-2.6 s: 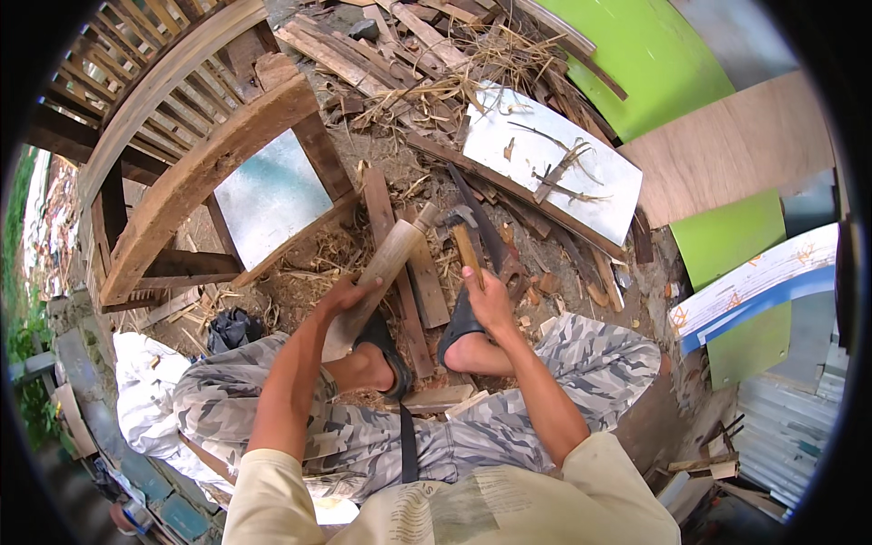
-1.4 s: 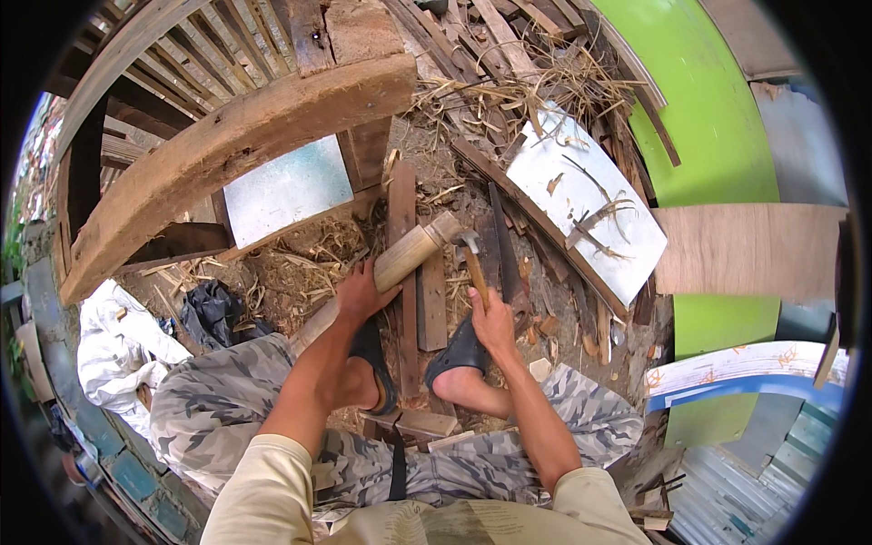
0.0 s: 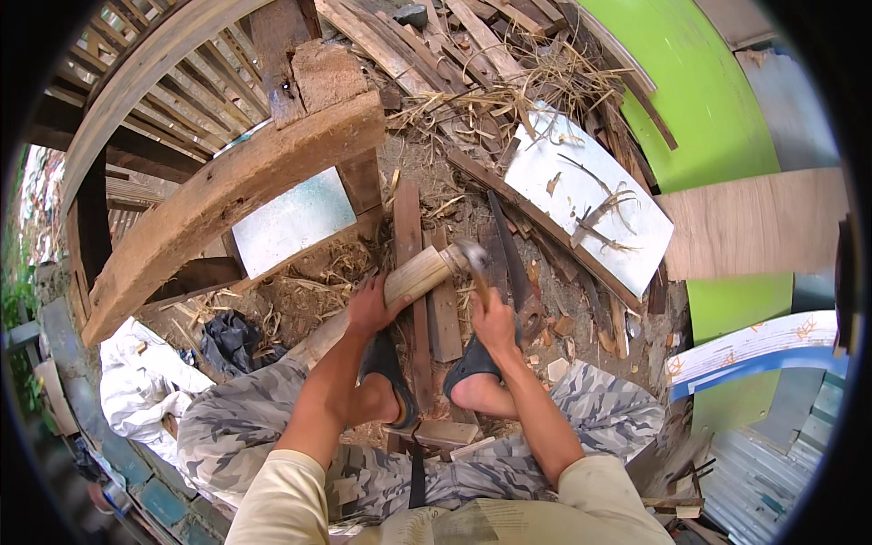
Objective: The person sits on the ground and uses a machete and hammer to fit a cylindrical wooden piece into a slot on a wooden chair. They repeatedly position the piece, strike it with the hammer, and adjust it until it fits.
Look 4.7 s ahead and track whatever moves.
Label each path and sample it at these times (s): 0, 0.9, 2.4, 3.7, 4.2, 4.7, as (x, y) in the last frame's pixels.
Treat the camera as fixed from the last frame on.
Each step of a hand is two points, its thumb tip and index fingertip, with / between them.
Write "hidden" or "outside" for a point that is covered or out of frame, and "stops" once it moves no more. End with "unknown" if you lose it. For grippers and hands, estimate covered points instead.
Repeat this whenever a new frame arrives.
split bamboo piece: (384, 294) (427, 222) (445, 323) (423, 312) (428, 311) (410, 284)
claw hammer with wooden handle: (480, 279) (473, 304) hidden hidden hidden hidden
left hand: (410, 299)/(383, 270) (413, 207)/(407, 221) (428, 277)/(435, 278) (386, 246)/(387, 250) (390, 240)/(379, 244) (373, 168)/(399, 198)
right hand: (478, 291)/(488, 296) (476, 289)/(478, 282) (478, 268)/(453, 277) (416, 356)/(439, 305) (419, 341)/(451, 306) (423, 342)/(430, 304)

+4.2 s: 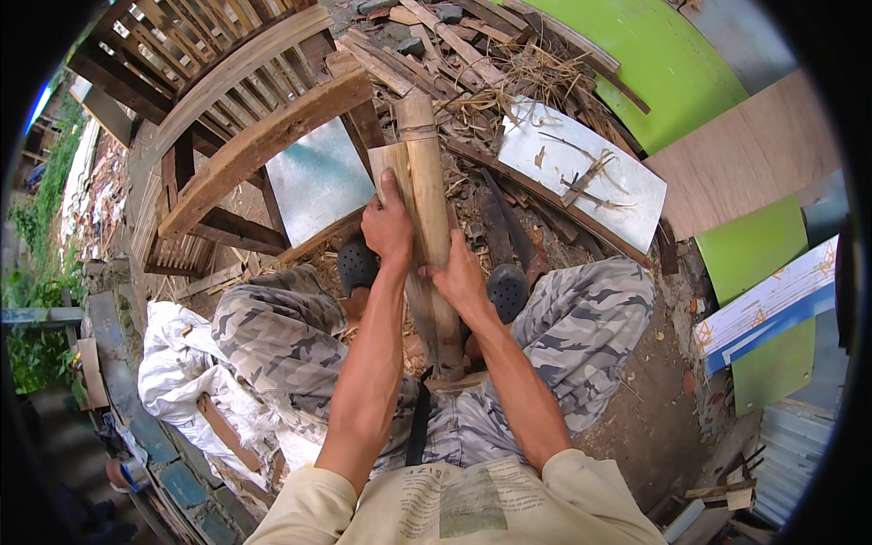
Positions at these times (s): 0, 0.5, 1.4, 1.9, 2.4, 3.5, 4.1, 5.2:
split bamboo piece: (426, 238) (408, 211) (459, 240) (449, 252) (443, 267) (440, 273) (443, 230) (292, 83)
left hand: (388, 172)/(388, 193) (370, 121)/(396, 153) (444, 245)/(454, 272) (437, 258)/(430, 277) (435, 272)/(418, 290) (438, 267)/(435, 281) (448, 256)/(433, 248) (285, 43)/(261, 71)
right hand: (423, 268)/(447, 237) (420, 255)/(433, 244) (462, 257)/(464, 267) (443, 301)/(460, 279) (439, 310)/(464, 296) (440, 288)/(443, 281) (443, 275)/(453, 260) (268, 112)/(272, 125)

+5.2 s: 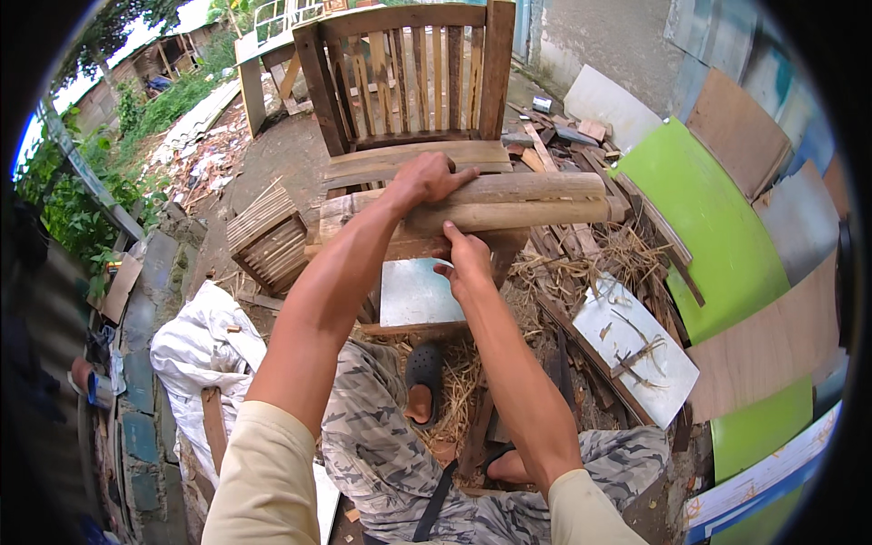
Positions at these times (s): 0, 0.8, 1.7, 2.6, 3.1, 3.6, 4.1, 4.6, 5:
split bamboo piece: (470, 206) (509, 208) (556, 377) (535, 372) (547, 355) (523, 373) (543, 361) (498, 380) (473, 394)
left hand: (479, 171)/(445, 177) (505, 176)/(482, 193) (540, 348)/(544, 349) (598, 303)/(560, 329) (548, 338)/(554, 333) (526, 330)/(520, 340) (558, 313)/(543, 332) (530, 345)/(511, 349) (495, 364)/(475, 380)
right hand: (447, 220)/(442, 230) (499, 234)/(478, 241) (564, 380)/(566, 372) (522, 388)/(526, 389) (536, 370)/(544, 373) (553, 417)/(555, 419) (608, 464)/(625, 459) (608, 470)/(619, 464) (619, 460)/(627, 458)

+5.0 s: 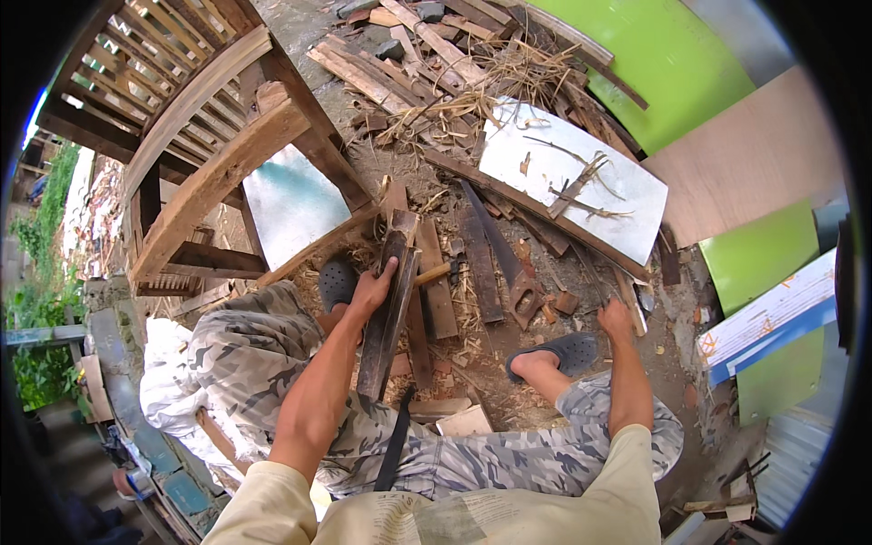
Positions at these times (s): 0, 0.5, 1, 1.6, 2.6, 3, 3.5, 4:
split bamboo piece: (390, 300) (454, 320) (419, 321) (439, 318) (376, 277) (360, 286) (364, 296) (370, 303)
machete with wooden handle: (599, 283) (591, 294) (447, 326) (506, 297) (451, 271) (422, 273) (431, 277) (431, 244)
left hand: (395, 257)/(389, 281) (481, 298)/(466, 312) (428, 305)/(409, 313) (430, 318)/(421, 314) (400, 261)/(383, 261) (398, 274)/(379, 273) (389, 286)/(371, 286) (390, 289)/(372, 291)
right hand: (601, 311)/(611, 306) (615, 316)/(625, 308) (506, 362)/(522, 361) (552, 314)/(569, 314) (497, 322)/(510, 331) (452, 314)/(466, 318) (448, 301)/(456, 306) (446, 301)/(457, 305)

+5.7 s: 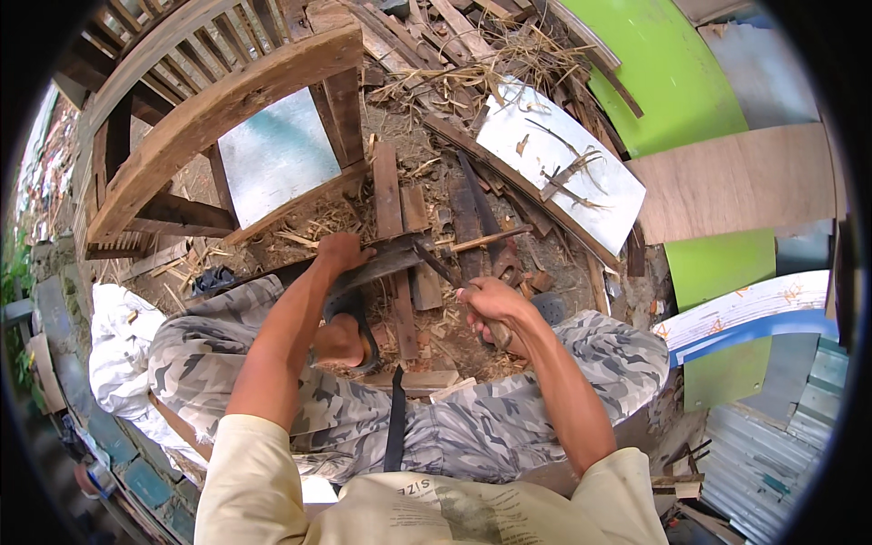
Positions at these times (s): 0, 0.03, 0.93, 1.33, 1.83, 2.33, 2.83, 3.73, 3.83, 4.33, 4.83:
claw hammer with wooden handle: (482, 241) (482, 241) hidden hidden (475, 249) (516, 170) (513, 210) (573, 213) (497, 224) (536, 199) (498, 235)
machete with wooden handle: (452, 279) (453, 279) (453, 244) (443, 230) (409, 191) (429, 190) (423, 186) (437, 193) (439, 197) (430, 193) (445, 200)
left hand: (377, 253)/(349, 255) (378, 251)/(349, 253) (438, 245)/(427, 191) (473, 213)/(467, 191) (443, 175)/(414, 175) (456, 176)/(435, 182) (444, 175)/(428, 174) (450, 183)/(437, 182) (451, 186)/(439, 184) (445, 185)/(431, 182) (458, 196)/(444, 186)
right hand: (458, 292)/(465, 298) (459, 291)/(465, 298) (442, 233)/(448, 247) (435, 201)/(429, 218) (485, 262)/(491, 250) (513, 209)/(513, 221) (514, 261)/(515, 256) (523, 259)/(525, 261) (502, 257)/(510, 263) (511, 259)/(515, 267) (499, 273)/(508, 282)

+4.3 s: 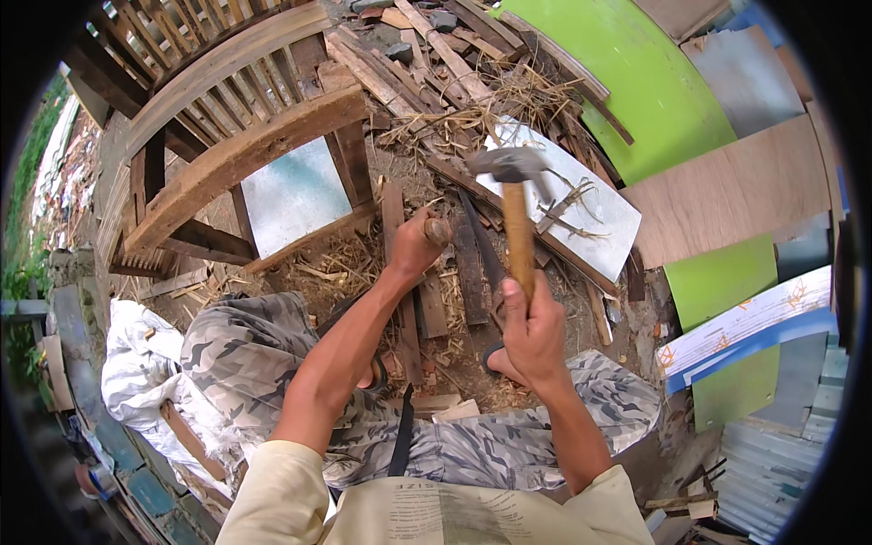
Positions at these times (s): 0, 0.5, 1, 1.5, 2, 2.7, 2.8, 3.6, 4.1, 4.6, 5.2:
split bamboo piece: (352, 308) (352, 308) (352, 308) (352, 308) (352, 308) (352, 308) (352, 308) (352, 308) (372, 299) (388, 272) (563, 195)
claw hammer with wooden handle: (518, 232) (489, 266) (527, 235) (494, 260) (535, 240) (503, 292) (479, 319) (472, 332) stops
machete with wooden handle: (436, 233) (450, 239) (440, 229) (455, 234) (451, 233) (439, 223) (432, 224) (471, 331) (458, 311) (476, 292) (577, 197)
left hand: (449, 225)/(437, 223) (462, 235)/(449, 226) (455, 220)/(442, 213) (468, 230)/(457, 220) (465, 229)/(454, 219) (465, 221)/(443, 217) (459, 223)/(436, 220) (464, 328)/(457, 292) (401, 284)/(380, 276) (404, 257)/(390, 265) (522, 152)/(502, 162)
right hand: (502, 286)/(508, 295) (494, 301)/(504, 310) (515, 279)/(521, 289) (500, 287)/(508, 298) (518, 284)/(521, 295) (497, 309)/(504, 325) (480, 332)/(491, 347) (477, 324)/(469, 345) (481, 336)/(481, 347) (488, 333)/(492, 345) (511, 233)/(531, 228)

